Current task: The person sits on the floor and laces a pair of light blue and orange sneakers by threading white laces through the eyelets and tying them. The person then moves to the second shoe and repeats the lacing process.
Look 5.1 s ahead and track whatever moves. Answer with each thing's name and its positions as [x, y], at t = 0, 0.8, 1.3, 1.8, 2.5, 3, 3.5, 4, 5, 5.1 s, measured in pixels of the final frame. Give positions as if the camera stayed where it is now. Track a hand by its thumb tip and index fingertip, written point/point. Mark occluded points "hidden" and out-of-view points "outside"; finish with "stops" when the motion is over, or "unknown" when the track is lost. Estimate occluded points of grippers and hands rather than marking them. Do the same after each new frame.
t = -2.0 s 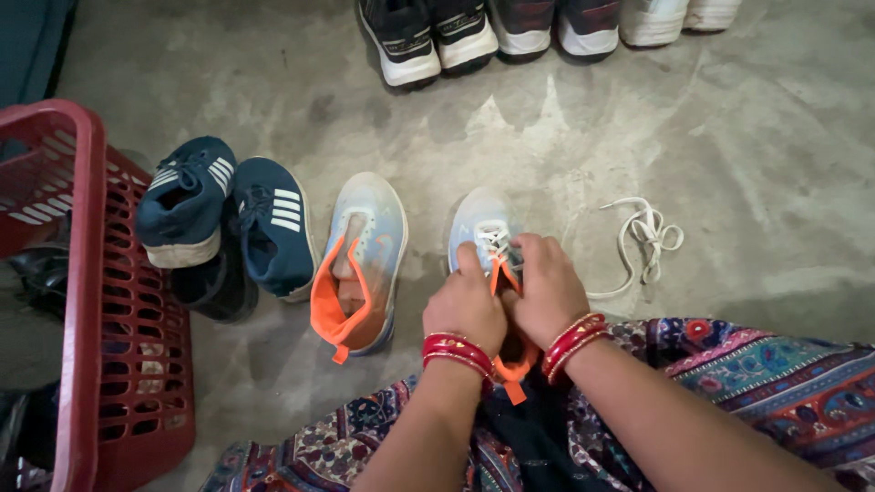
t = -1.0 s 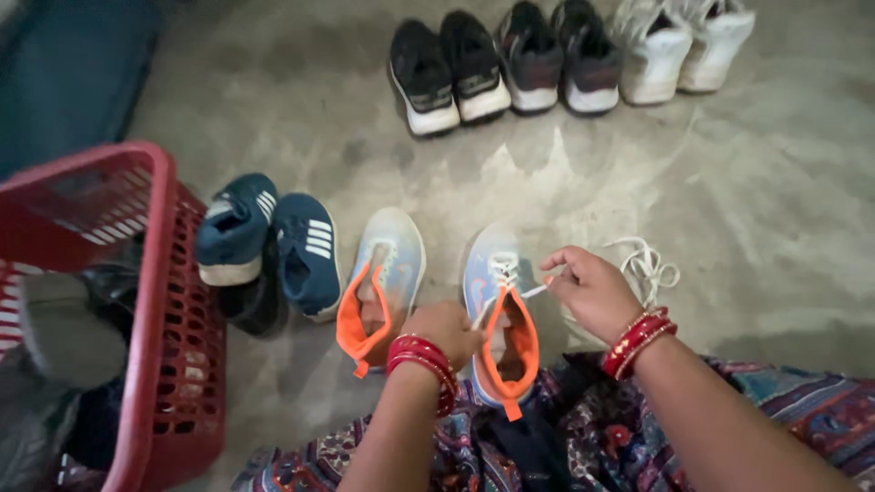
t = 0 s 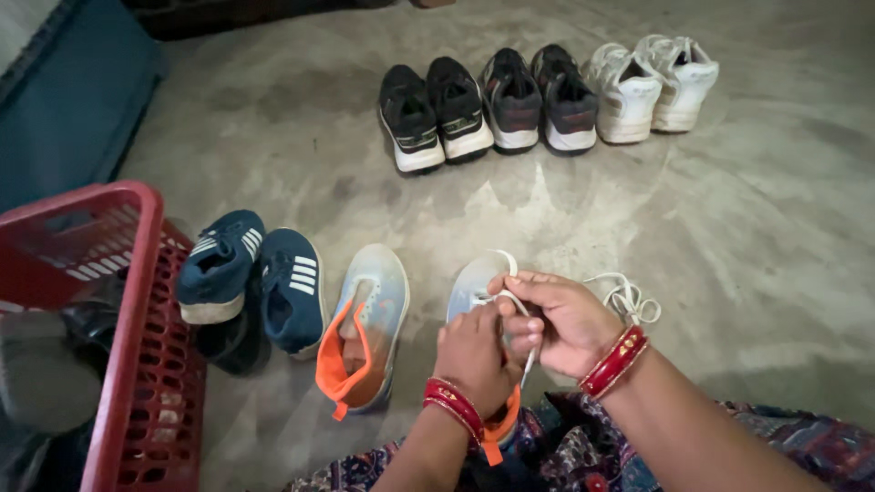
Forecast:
white shoelace: [507, 297] [499, 324] [486, 320] [495, 326] [490, 332] [491, 318] [495, 312] [487, 310] [492, 325] [494, 328]
left hand: [516, 345]/[502, 308] [488, 326]/[504, 313] [472, 324]/[483, 323] [468, 369]/[459, 359] [465, 364]/[462, 364] [477, 311]/[490, 318] [485, 310]/[493, 300] [501, 329]/[503, 332] [486, 318]/[497, 319] [491, 325]/[500, 322]
right hand: [518, 279]/[501, 291] [555, 300]/[554, 269] [501, 298]/[494, 305] [533, 281]/[538, 269] [516, 321]/[514, 319] [509, 309]/[507, 317] [505, 312]/[496, 311] [492, 313]/[485, 308] [499, 327]/[491, 326] [501, 328]/[492, 327]

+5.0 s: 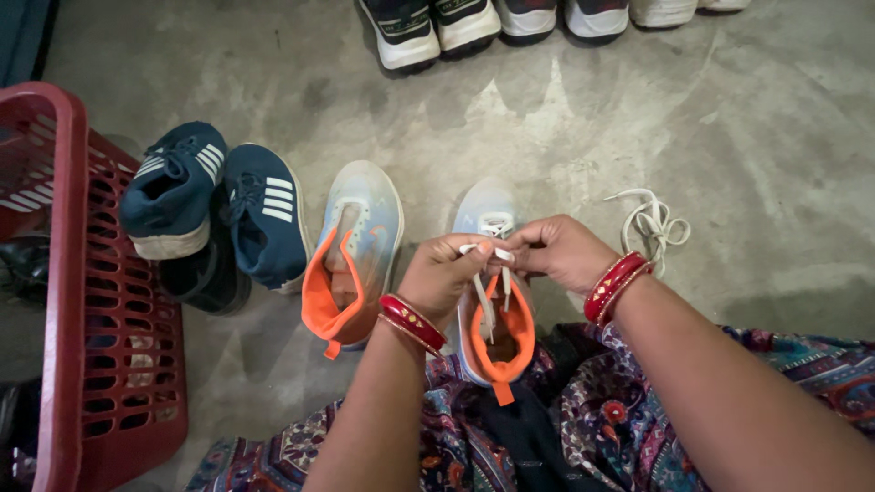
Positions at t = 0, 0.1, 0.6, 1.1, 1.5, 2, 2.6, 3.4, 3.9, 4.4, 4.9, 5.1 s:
light blue and orange sneaker: [494, 288] [494, 288] [494, 288] [494, 288] [473, 283] [401, 238] stops
white shoelace: [494, 256] [494, 259] [493, 252] [495, 264] [396, 156] stops
left hand: [490, 250]/[503, 250] [496, 258]/[507, 254] [484, 258]/[484, 255] [502, 314]/[489, 304] [482, 326]/[442, 275] [459, 243]/[417, 180] unknown
right hand: [504, 259]/[495, 258] [507, 260]/[496, 259] [508, 246]/[499, 262] [517, 233]/[521, 245] [514, 248]/[508, 272] [527, 223]/[517, 177] unknown

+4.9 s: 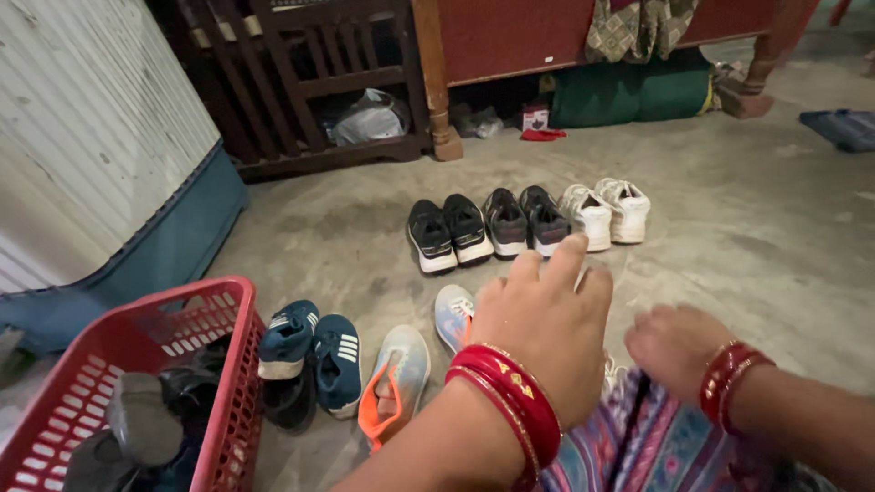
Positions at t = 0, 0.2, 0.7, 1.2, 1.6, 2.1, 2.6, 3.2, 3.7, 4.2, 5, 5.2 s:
light blue and orange sneaker: [457, 317] [457, 317] [457, 317] [457, 317] [471, 315] [467, 346] [444, 332] stops
light blue and orange sneaker: [394, 385] [394, 385] [394, 385] [394, 385] [405, 369] [439, 325] [506, 377] [509, 388] [501, 395] [499, 369] stops
white shoelace: [610, 372] [610, 372] [610, 372] [610, 372] [610, 372] [610, 372] [597, 384] [605, 373] [596, 371] [506, 339] [497, 364] [499, 359]
left hand: [585, 352]/[589, 288] [602, 355]/[603, 286] [583, 367]/[573, 322] [432, 386]/[417, 350] [414, 379]/[399, 377] [451, 350]/[434, 351] [510, 393]/[496, 383] [502, 418]/[501, 409] [480, 395]/[486, 379] [498, 346]/[498, 350] [437, 340]/[443, 338] [470, 340]/[476, 348]
right hand: [656, 364]/[656, 362] [657, 346]/[659, 340] [588, 376]/[578, 357] [523, 394]/[504, 355] [493, 374]/[498, 356] [477, 372]/[474, 336] [603, 383]/[595, 367] [574, 445]/[570, 430] [552, 405]/[552, 401] [509, 324]/[510, 323] [520, 324]/[513, 329] [503, 311]/[494, 313]

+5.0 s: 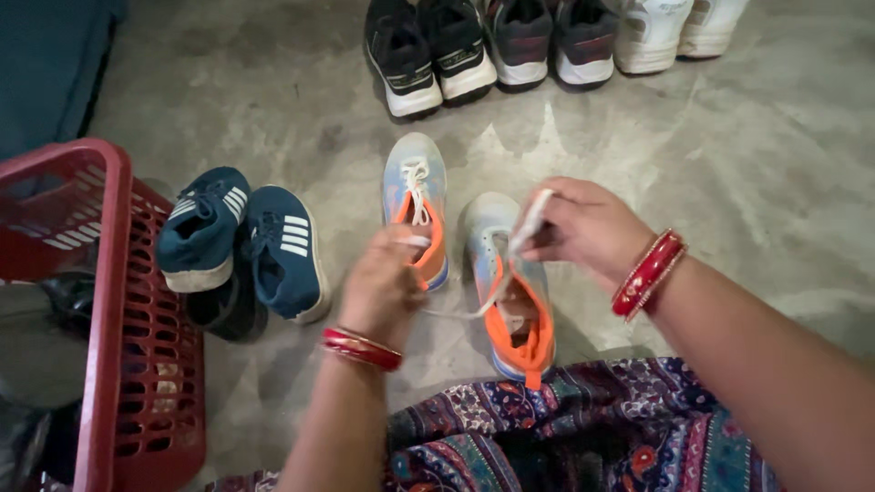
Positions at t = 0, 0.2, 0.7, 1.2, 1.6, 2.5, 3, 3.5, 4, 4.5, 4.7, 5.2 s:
light blue and orange sneaker: [509, 287] [509, 287] [510, 285] [510, 325] [517, 328] [515, 320] stops
white shoelace: [506, 267] [511, 267] [370, 261] [424, 254] [433, 263] stops
left hand: [410, 246]/[419, 238] [466, 246]/[476, 256] [320, 224]/[328, 224] [478, 272]/[485, 268] [503, 279]/[503, 276] [505, 282]/[501, 280] [505, 285]/[502, 277] [509, 285]/[508, 279] stops
right hand: [546, 207]/[535, 216] [526, 198]/[510, 203] [513, 303]/[528, 238] [513, 336]/[527, 279] [519, 307]/[524, 274] [541, 295]/[521, 281] [528, 291]/[520, 279] [526, 287]/[525, 275] stops

